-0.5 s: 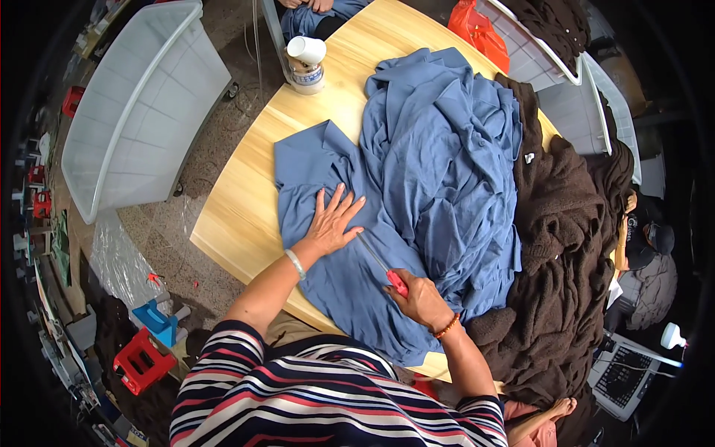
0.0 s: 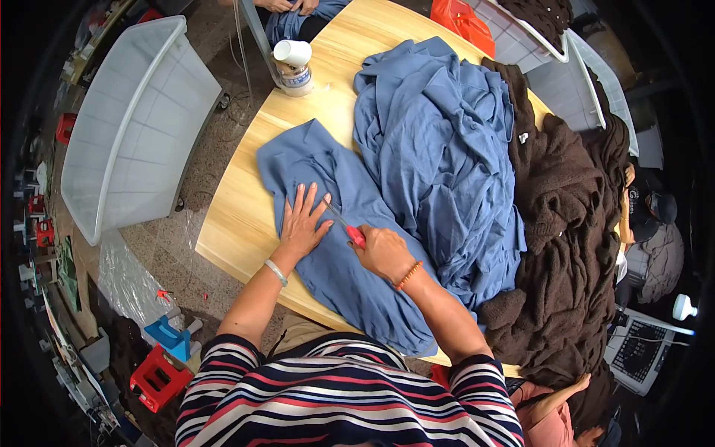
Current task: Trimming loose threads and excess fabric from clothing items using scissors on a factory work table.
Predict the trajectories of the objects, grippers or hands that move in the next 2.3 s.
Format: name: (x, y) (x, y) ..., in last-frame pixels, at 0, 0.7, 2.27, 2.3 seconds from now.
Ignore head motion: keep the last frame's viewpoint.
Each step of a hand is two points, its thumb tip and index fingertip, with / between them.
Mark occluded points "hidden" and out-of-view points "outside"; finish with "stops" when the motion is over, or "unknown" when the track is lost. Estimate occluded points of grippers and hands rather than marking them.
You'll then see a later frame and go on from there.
red-handled tool with metal tip: (352, 232) (396, 246) (423, 176) (422, 174)
pile of blue shirts: (441, 162) (441, 162) (399, 121) (397, 120)
left hand: (329, 222)/(327, 194) (315, 217)/(281, 194) (362, 99)/(370, 64) (362, 97)/(369, 62)
right hand: (353, 248)/(363, 241) (386, 258)/(392, 246) (410, 172)/(424, 169) (409, 170)/(423, 167)

